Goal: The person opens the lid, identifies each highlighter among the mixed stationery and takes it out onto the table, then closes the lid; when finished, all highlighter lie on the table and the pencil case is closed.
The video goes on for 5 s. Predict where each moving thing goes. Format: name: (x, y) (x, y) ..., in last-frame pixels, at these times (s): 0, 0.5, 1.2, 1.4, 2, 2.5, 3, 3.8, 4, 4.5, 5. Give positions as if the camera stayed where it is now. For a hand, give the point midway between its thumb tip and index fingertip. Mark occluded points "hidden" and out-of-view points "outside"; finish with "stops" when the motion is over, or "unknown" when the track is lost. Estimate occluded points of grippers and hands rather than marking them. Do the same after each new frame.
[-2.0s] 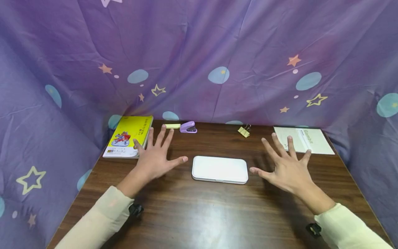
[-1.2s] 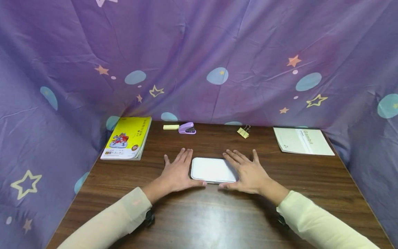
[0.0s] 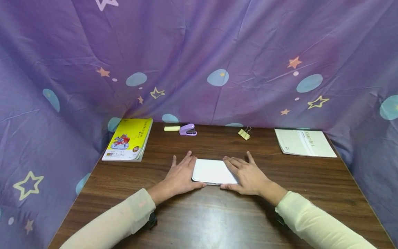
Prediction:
right hand: (228, 170) (229, 167) (232, 147) (233, 144) (233, 161) (232, 165) (232, 165) (221, 169) (221, 168) (221, 169) (224, 164)

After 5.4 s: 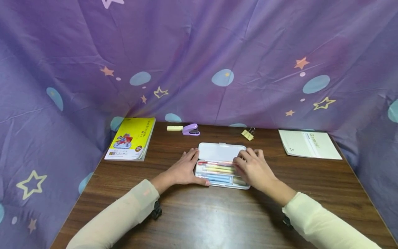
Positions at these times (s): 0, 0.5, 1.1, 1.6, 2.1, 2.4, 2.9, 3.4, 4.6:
orange highlighter: (234, 164) (262, 162) (276, 164) stops
yellow highlighter: (220, 169) (220, 169) (220, 169) (220, 169) (220, 169) (220, 169) (220, 169) (219, 168) (234, 166)
right hand: (239, 164) (266, 162) (280, 163) (280, 163) (272, 161) (252, 159) (226, 164) (224, 167) (241, 162)

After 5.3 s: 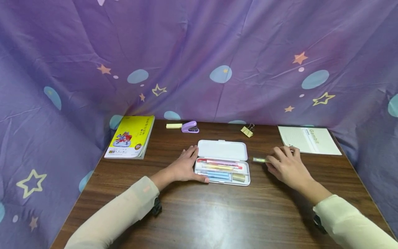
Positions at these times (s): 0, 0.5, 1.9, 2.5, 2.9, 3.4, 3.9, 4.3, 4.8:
purple highlighter: (221, 163) (221, 163) (221, 163) (221, 163) (221, 163) (217, 162) (219, 161) (222, 159) (241, 156)
right hand: (271, 160) (278, 162) (269, 157) (228, 160) (224, 163) (223, 163) (224, 162) (227, 158) (246, 155)

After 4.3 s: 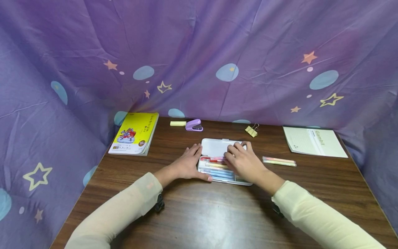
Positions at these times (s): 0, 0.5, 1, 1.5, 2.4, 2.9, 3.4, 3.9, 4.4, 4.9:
purple highlighter: (226, 158) (245, 156) (268, 160) (280, 166) stops
right hand: (230, 158) (250, 155) (273, 159) (284, 164) (283, 165) (265, 159) (228, 163) (229, 165) (228, 165) (232, 160)

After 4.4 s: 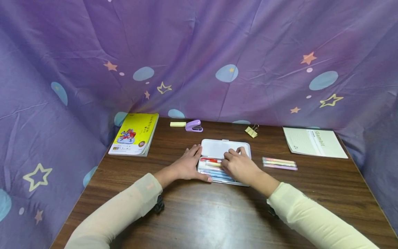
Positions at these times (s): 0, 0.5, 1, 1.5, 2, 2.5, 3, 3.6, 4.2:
yellow highlighter: (221, 165) (224, 161) (241, 160) (267, 164) (280, 168) (281, 170) stops
right hand: (228, 165) (232, 160) (248, 159) (274, 163) (289, 168) (290, 169) (290, 169) (287, 167) (245, 166)

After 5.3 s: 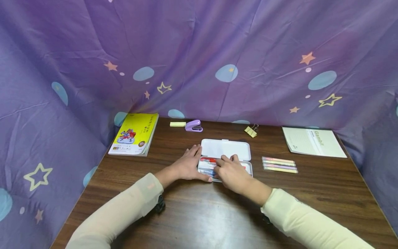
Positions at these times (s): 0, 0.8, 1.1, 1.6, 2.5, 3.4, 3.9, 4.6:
blue highlighter: (215, 172) (215, 171) (218, 170) (237, 168) (278, 170) (281, 173) stops
right hand: (221, 173) (222, 173) (225, 170) (241, 165) (283, 168) (285, 171) (286, 171) (241, 169)

